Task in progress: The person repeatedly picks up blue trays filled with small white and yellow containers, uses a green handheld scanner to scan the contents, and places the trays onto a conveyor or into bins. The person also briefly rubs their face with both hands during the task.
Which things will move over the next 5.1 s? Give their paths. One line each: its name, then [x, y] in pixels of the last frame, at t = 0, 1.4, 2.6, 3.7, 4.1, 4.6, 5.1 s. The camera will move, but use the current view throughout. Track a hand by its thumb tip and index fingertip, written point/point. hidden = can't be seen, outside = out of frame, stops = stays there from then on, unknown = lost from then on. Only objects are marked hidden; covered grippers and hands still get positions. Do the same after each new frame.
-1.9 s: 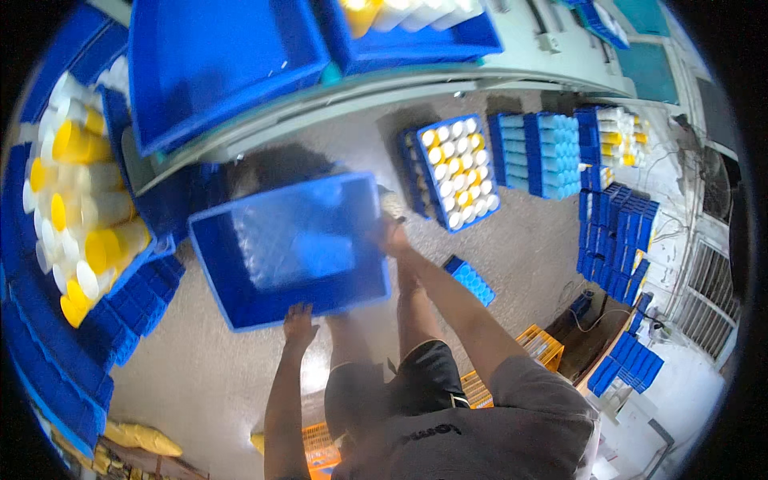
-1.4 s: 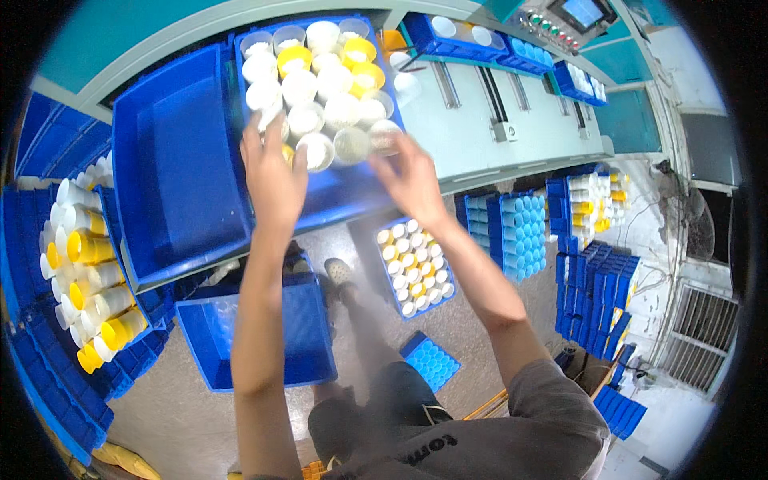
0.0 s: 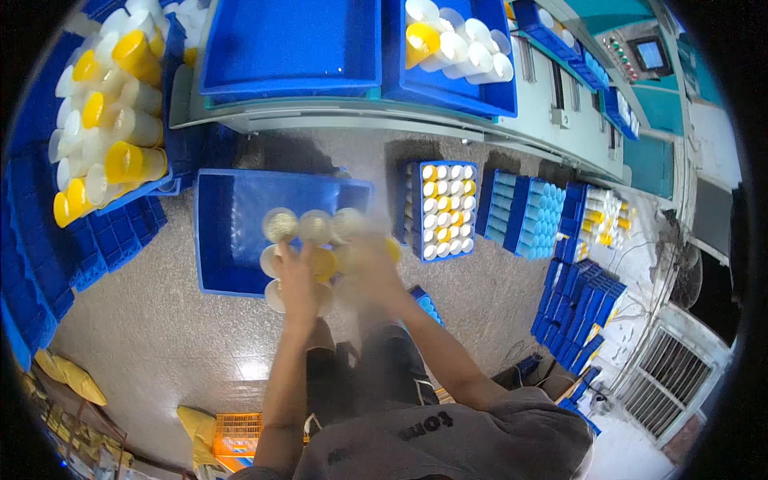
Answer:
blue plastic tray: [294, 42] [294, 42] [294, 42] [269, 11] [279, 82] [383, 330] [381, 443]
blue plastic tray: [454, 54] [454, 54] [454, 54] [456, 38] [460, 137] [421, 383] [352, 446]
bunch of white and yellow cups: [330, 258] [313, 213] stops
bunch of white and yellow cups: [456, 43] [455, 39] [294, 270] [289, 254] stops
left hand: [316, 271]/[318, 237] [437, 37]/[440, 28] [270, 276]/[271, 269] [237, 56]/[253, 70] [218, 176]/[236, 165] [304, 397]/[303, 382] [370, 462]/[389, 441]
right hand: [357, 267]/[355, 234] [475, 55]/[471, 44] [326, 278]/[324, 277] [477, 80]/[459, 89] [487, 208]/[479, 208] [422, 429]/[420, 428] [353, 461]/[358, 466]

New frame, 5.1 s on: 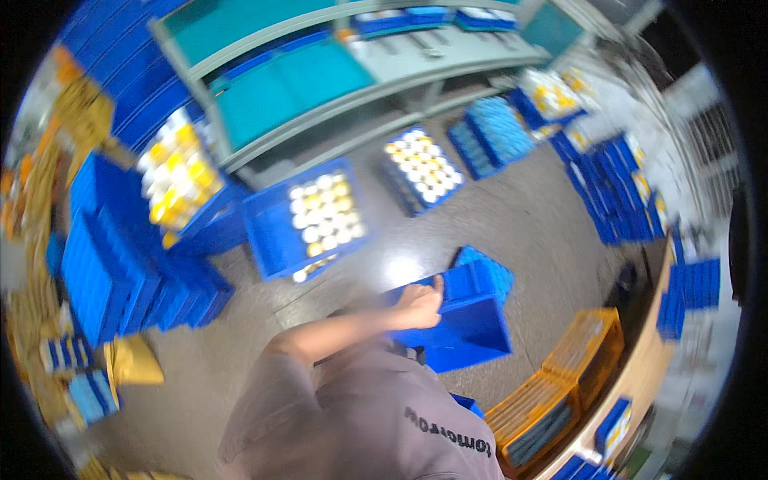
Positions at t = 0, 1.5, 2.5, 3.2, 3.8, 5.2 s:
blue plastic tray: [450, 318] [532, 268] [661, 375] [661, 376] [658, 389] [666, 369]
blue plastic tray: [468, 406] [603, 371] hidden [642, 370] stops
blue tray of white and yellow cups: hidden [616, 430] [616, 430] [616, 430] [616, 430] [629, 308]
left hand: [430, 315]/[430, 275] [515, 266]/[512, 266] [652, 364]/[646, 359] [650, 370]/[642, 356] [653, 371]/[643, 373] [625, 285]/[617, 276]
right hand: [474, 420]/[484, 425] [589, 413]/[585, 412] [642, 389]/[646, 390] [640, 396]/[638, 400] [639, 404]/[637, 405] [648, 319]/[643, 321]

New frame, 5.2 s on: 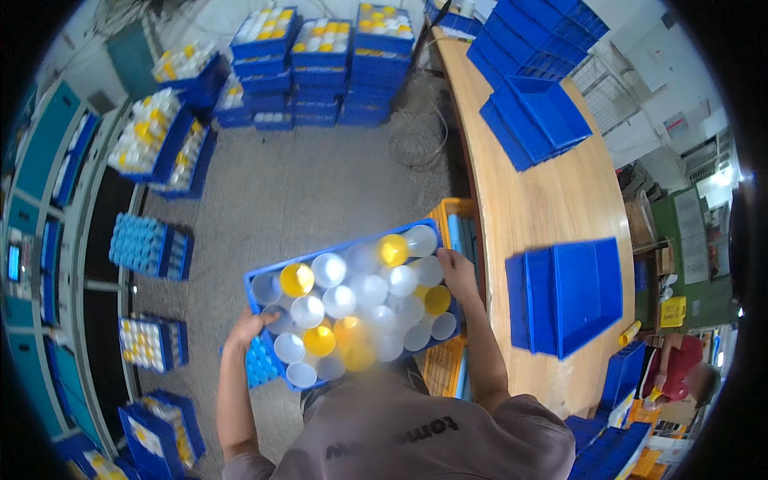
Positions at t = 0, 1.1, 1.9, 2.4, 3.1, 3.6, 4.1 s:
blue tray of white and yellow cups: [354, 306] [311, 128] [304, 145] [288, 174] [286, 176] [291, 159] [298, 154]
green handheld tool with nozzle: hidden hidden [400, 40] [323, 126] [309, 101] [303, 75] [317, 81]
left hand: [279, 316]/[272, 299] [288, 143]/[269, 155] [289, 169]/[272, 191] [281, 202]/[263, 227] [284, 214]/[270, 234] [287, 203]/[280, 215] [297, 188]/[275, 215]
right hand: [441, 253]/[441, 255] [442, 30]/[441, 36] [408, 47]/[412, 48] [334, 123]/[335, 116] [315, 100]/[321, 94] [309, 74]/[313, 72] [326, 78]/[326, 81]

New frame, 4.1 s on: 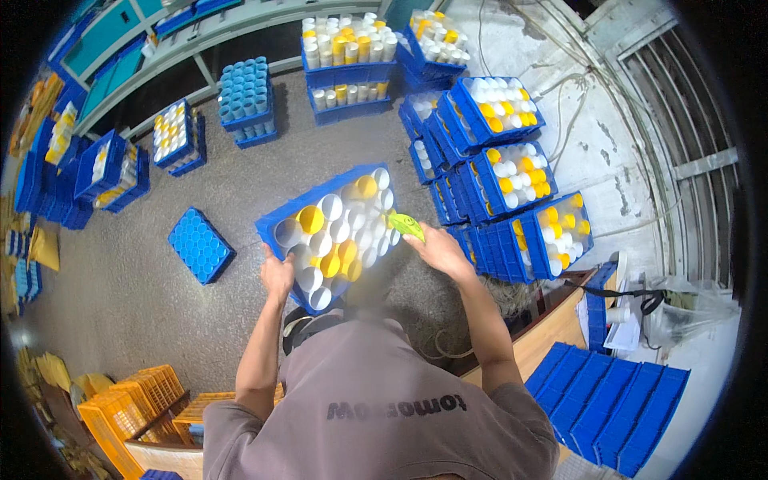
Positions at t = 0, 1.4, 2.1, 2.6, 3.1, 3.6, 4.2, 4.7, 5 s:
blue tray of white and yellow cups: [334, 235] [311, 249] [314, 241] [308, 245] [271, 254] [202, 252] [157, 228] [124, 195] [105, 151]
green handheld tool with nozzle: [406, 226] [370, 295] [419, 224] [425, 235] [366, 274] [238, 257] [174, 170] [162, 118] [179, 101]
left hand: [291, 256]/[261, 245] [277, 276]/[248, 280] [273, 289]/[267, 284] [267, 297]/[265, 293] [243, 306]/[242, 305] [189, 289]/[186, 298] [138, 262]/[135, 273] [108, 236]/[111, 241] [94, 185]/[98, 190]
right hand: [407, 237]/[416, 233] [374, 305]/[388, 293] [418, 234]/[430, 230] [425, 244]/[435, 240] [371, 286]/[381, 275] [242, 265]/[254, 252] [172, 172]/[186, 160] [161, 118]/[169, 113] [176, 102]/[189, 97]

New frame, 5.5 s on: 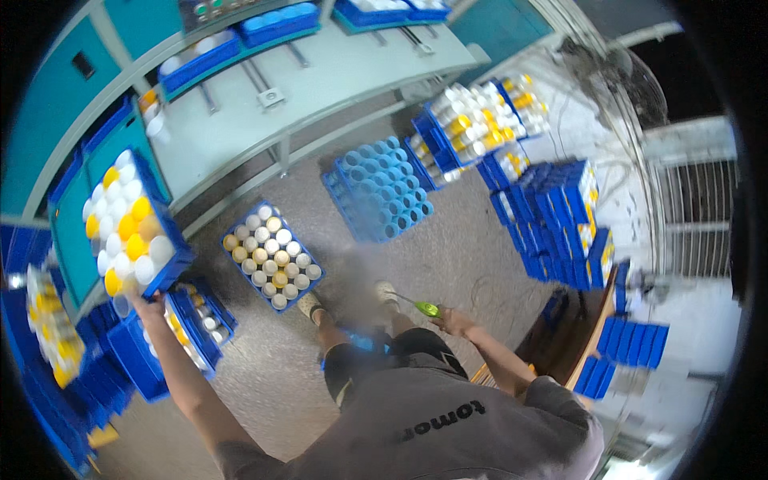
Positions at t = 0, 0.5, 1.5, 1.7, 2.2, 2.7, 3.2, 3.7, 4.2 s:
blue tray of white and yellow cups: [134, 228] [112, 175] stops
green handheld tool with nozzle: [427, 310] [459, 334] [508, 381] [512, 401] [468, 463] outside outside outside hidden
blue tray of clear and yellow cups: hidden hidden outside outside outside outside outside outside [559, 449]
left hand: [130, 277]/[136, 272] [246, 258]/[243, 254] [510, 281]/[501, 277] [526, 295]/[518, 290] [506, 469]/[500, 467] outside outside outside [566, 427]/[564, 424]
right hand: [430, 320]/[437, 312] [456, 342]/[467, 338] [508, 379]/[500, 382] [514, 400]/[502, 402] [475, 462]/[462, 461] outside outside outside [471, 451]/[464, 453]

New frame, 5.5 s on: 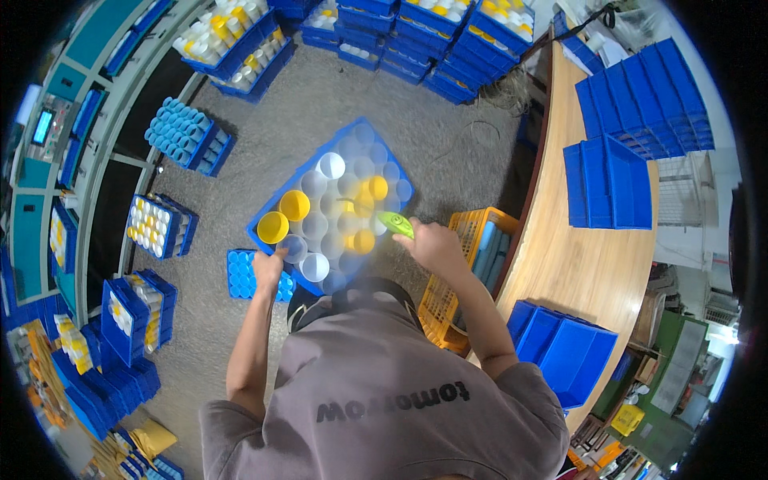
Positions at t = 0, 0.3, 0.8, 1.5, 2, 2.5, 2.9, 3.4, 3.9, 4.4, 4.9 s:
green handheld tool with nozzle: [396, 223] [423, 188] [400, 167] [304, 202] [307, 231] [363, 153] [391, 158] [398, 176] [366, 220] [415, 179] [440, 166]
blue tray of clear and yellow cups: [332, 206] [324, 202] [317, 201] [304, 205] [284, 192] [275, 178] [283, 173] [293, 182] [293, 194] [293, 189] [291, 185]
left hand: [283, 250]/[279, 255] [270, 253]/[267, 253] [261, 245]/[259, 251] [258, 227]/[252, 234] [239, 221]/[239, 231] [224, 224]/[228, 226] [231, 228]/[234, 224] [247, 240]/[250, 241] [249, 235]/[252, 243] [250, 236]/[253, 241] [247, 243]/[252, 247]
right hand: [394, 240]/[412, 228] [420, 202]/[439, 199] [400, 177]/[418, 175] [309, 218]/[328, 202] [313, 241]/[332, 234] [361, 166]/[386, 168] [389, 168]/[414, 171] [398, 188]/[420, 183] [371, 234]/[388, 217] [423, 191]/[435, 178] [444, 175]/[455, 172]

